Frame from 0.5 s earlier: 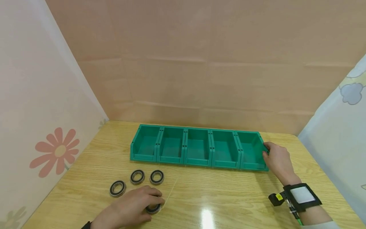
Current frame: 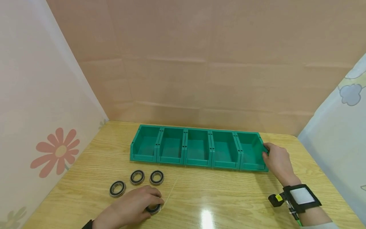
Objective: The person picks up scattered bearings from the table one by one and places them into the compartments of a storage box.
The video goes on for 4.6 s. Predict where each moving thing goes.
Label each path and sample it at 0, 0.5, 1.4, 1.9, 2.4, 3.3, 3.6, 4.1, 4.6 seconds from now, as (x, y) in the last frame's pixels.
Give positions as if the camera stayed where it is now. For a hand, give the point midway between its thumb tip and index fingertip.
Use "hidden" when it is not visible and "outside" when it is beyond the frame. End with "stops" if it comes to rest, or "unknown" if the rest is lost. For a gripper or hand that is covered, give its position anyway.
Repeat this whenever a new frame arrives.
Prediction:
black and silver ball bearing: (153, 207) (153, 207) (153, 200) (154, 190) (152, 180) (146, 158) (145, 153) (144, 146) (145, 144)
left hand: (159, 215) (158, 215) (159, 208) (159, 198) (158, 186) (153, 162) (152, 157) (151, 149) (151, 147)

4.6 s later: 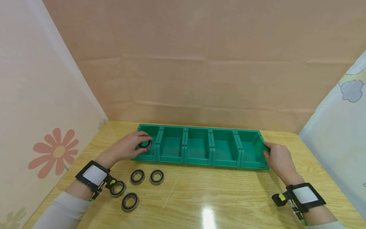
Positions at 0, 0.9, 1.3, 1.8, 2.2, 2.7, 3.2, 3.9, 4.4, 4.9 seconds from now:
left hand: (151, 147) (153, 147) (153, 147) (154, 149) (154, 150) (154, 151) (154, 150) (155, 148) (155, 148) (163, 167)

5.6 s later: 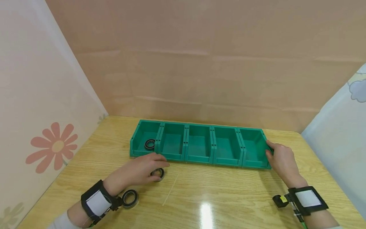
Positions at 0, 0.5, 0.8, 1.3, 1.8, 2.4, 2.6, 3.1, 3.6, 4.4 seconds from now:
black and silver ball bearing: (157, 174) (157, 174) (158, 175) (157, 175) (157, 175) (157, 176) (157, 176) (157, 176) (158, 175) (163, 165)
left hand: (167, 175) (166, 179) (165, 181) (164, 182) (163, 181) (162, 182) (162, 182) (162, 182) (163, 182) (169, 172)

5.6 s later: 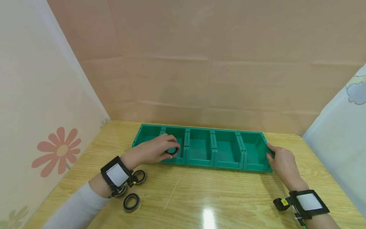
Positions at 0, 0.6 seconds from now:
left hand: (178, 156) (181, 148)

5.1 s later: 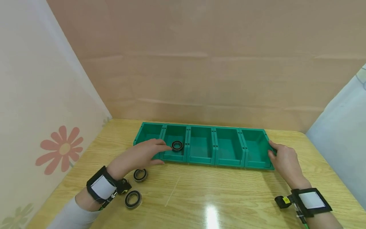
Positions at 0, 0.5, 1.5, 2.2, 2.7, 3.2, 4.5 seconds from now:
black and silver ball bearing: (133, 199) (133, 199) (134, 201) (133, 202) (133, 202) (139, 197) (181, 191)
left hand: (170, 159) (158, 187) (144, 210) (140, 211) (141, 212) (146, 207) (186, 201)

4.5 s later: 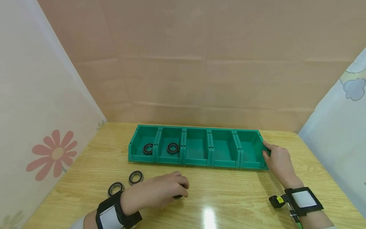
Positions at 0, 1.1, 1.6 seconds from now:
black and silver ball bearing: (178, 193) (195, 173) (195, 158)
left hand: (183, 203) (200, 183) (202, 167)

